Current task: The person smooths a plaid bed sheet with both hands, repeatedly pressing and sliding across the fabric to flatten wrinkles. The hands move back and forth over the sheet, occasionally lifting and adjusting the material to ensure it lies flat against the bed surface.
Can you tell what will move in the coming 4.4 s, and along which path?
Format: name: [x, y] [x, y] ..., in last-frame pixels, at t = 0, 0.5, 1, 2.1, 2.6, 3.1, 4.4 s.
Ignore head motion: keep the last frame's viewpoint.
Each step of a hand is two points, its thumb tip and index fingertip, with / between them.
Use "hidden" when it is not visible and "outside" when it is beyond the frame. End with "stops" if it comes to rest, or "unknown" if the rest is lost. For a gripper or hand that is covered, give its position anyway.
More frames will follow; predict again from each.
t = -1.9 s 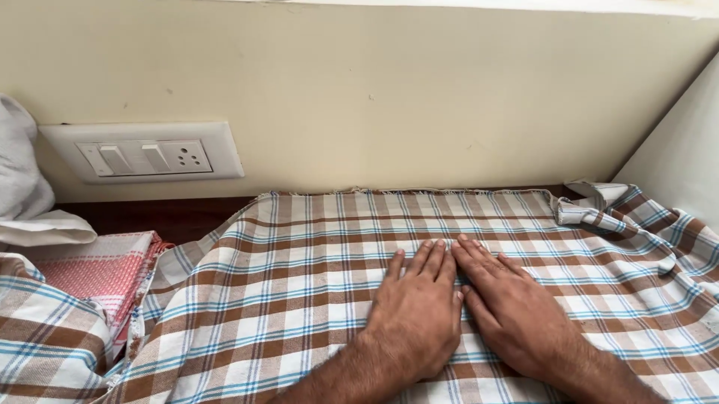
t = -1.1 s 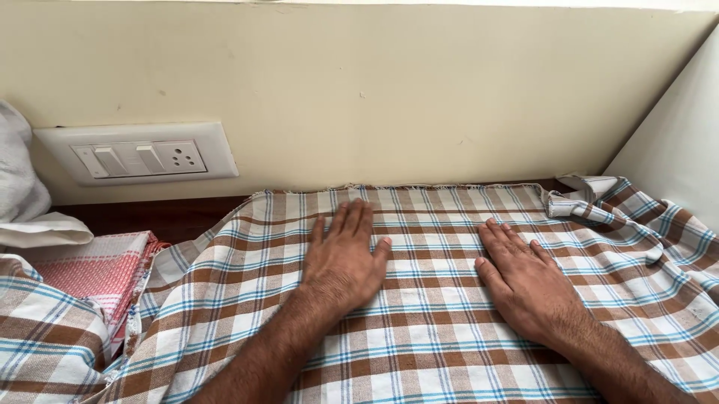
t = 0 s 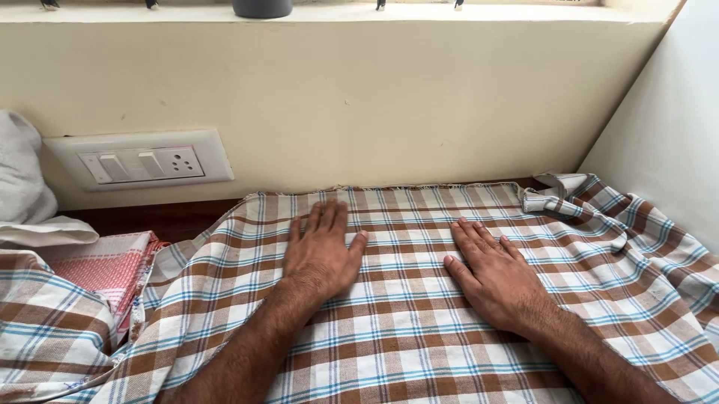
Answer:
brown, white and blue plaid bed sheet: [395, 299] [396, 307] [392, 294] [378, 282] [379, 287] [379, 289] [381, 295]
left hand: [364, 233]/[341, 204] [397, 249]/[377, 225] [387, 293]/[376, 249] [382, 283]/[375, 244] [352, 265]/[337, 228] [372, 279]/[362, 238] [358, 266]/[347, 231]
right hand: [449, 264]/[457, 229] [449, 259]/[457, 224] [456, 303]/[451, 256] [446, 307]/[440, 254] [459, 290]/[463, 248] [447, 300]/[447, 256] [455, 290]/[456, 245]

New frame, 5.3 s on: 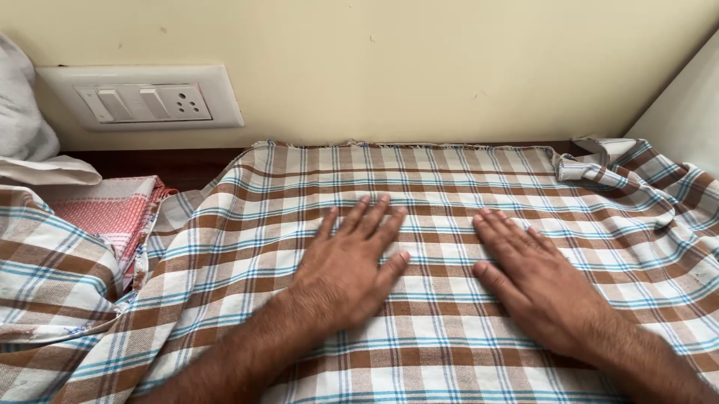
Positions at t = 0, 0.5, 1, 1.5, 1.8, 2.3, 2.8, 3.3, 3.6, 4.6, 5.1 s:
brown, white and blue plaid bed sheet: [402, 267] [399, 271] [398, 271] [397, 261] [396, 254] [396, 252] [394, 249] [400, 253] [400, 254] [402, 259] [401, 270]
left hand: [409, 255]/[400, 210] [365, 221]/[352, 184] [364, 217]/[341, 178] [347, 187]/[333, 156] [342, 180]/[332, 144] [350, 170]/[334, 138] [412, 230]/[402, 192] [385, 220]/[362, 184] [442, 265]/[430, 220] [379, 228]/[363, 192] [453, 294]/[438, 238]
right hand: [481, 268]/[478, 219] [502, 246]/[505, 203] [509, 229]/[524, 192] [507, 208]/[514, 171] [503, 194]/[509, 158] [502, 184]/[509, 155] [461, 232]/[463, 192] [496, 231]/[500, 192] [457, 262]/[451, 215] [503, 236]/[510, 194] [471, 288]/[465, 236]

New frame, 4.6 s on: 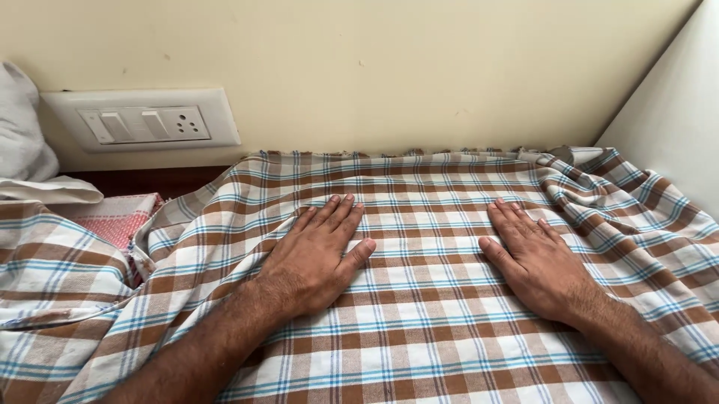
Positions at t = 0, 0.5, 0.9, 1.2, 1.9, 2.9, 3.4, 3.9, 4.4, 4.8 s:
brown, white and blue plaid bed sheet: [393, 270] [392, 280] [393, 279] [393, 275] [390, 279] [390, 272] [392, 276] [395, 270] [393, 256] [393, 258]
left hand: [370, 241]/[355, 207] [440, 301]/[425, 249] [391, 291]/[373, 245] [375, 276]/[355, 233] [404, 306]/[393, 257] [397, 300]/[391, 253] [359, 255]/[345, 218] [344, 218]/[339, 188] [352, 201]/[345, 173] [375, 211]/[372, 181]
right hand: [488, 246]/[494, 206] [458, 296]/[451, 246] [484, 292]/[478, 245] [496, 286]/[497, 242] [466, 316]/[461, 260] [465, 323]/[450, 265] [486, 285]/[476, 243] [537, 219]/[533, 193] [526, 201]/[525, 173] [506, 189]/[510, 167]

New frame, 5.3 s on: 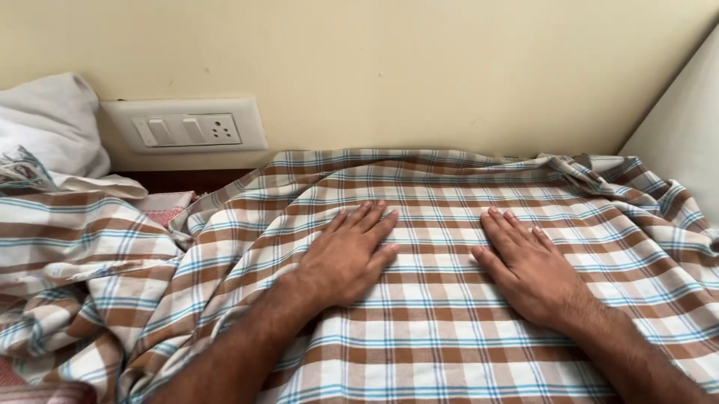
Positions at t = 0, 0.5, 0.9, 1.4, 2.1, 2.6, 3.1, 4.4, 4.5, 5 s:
brown, white and blue plaid bed sheet: [404, 268] [398, 261] [399, 262] [398, 266] [398, 260] stops
left hand: [398, 247]/[394, 214] [392, 248]/[383, 203] [381, 236]/[376, 204] [357, 227]/[353, 201] [375, 233]/[375, 204] [383, 235]/[379, 202] [395, 248]/[391, 215] [397, 245]/[391, 212] [391, 242]/[384, 209] [435, 278]/[421, 234]
right hand: [480, 253]/[488, 216] [457, 267]/[462, 224] [469, 262]/[475, 222] [486, 257]/[493, 218] [473, 265]/[474, 224] [475, 259]/[476, 215] [466, 273]/[469, 228] [470, 267]/[476, 225] [473, 265]/[481, 224] [445, 279]/[443, 233]

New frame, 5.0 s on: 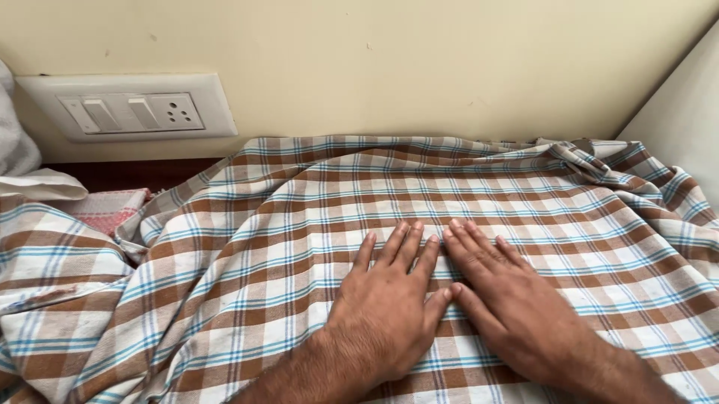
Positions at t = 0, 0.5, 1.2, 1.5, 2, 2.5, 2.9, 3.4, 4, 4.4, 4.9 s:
left hand: [449, 288]/[428, 234] [399, 251]/[380, 207] [407, 257]/[384, 208] [438, 286]/[421, 232] [402, 256]/[379, 210] [394, 248]/[372, 204] [370, 221]/[355, 183] [371, 208]/[355, 171] [370, 198]/[353, 162] [369, 193]/[354, 160] [366, 227]/[368, 194]
right hand: [458, 286]/[452, 231] [483, 266]/[482, 218] [481, 273]/[479, 221] [460, 295]/[459, 237] [490, 273]/[490, 224] [506, 251]/[510, 208] [514, 241]/[521, 199] [499, 226]/[511, 183] [497, 218]/[510, 175] [502, 209]/[510, 177] outside

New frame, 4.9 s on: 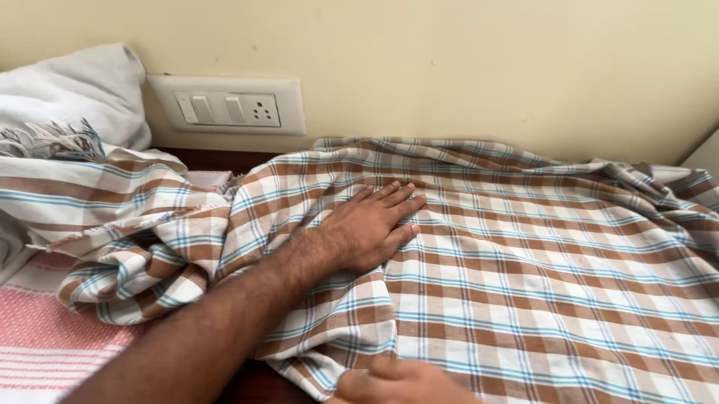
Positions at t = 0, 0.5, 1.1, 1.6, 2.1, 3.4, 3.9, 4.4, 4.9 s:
left hand: [416, 228]/[419, 198] [414, 223]/[414, 189] [413, 222]/[412, 186] [411, 223]/[410, 188] [412, 220]/[411, 188] [380, 294]/[370, 239] [481, 221]/[471, 189] [474, 229]/[464, 189] [506, 232]/[496, 202]
right hand: outside/[344, 392] [358, 345]/[359, 331] [325, 376]/[326, 376] [337, 383]/[336, 362] [335, 368]/[323, 335] outside [474, 350]/[470, 286] [509, 403]/[502, 353] [562, 245]/[563, 210]

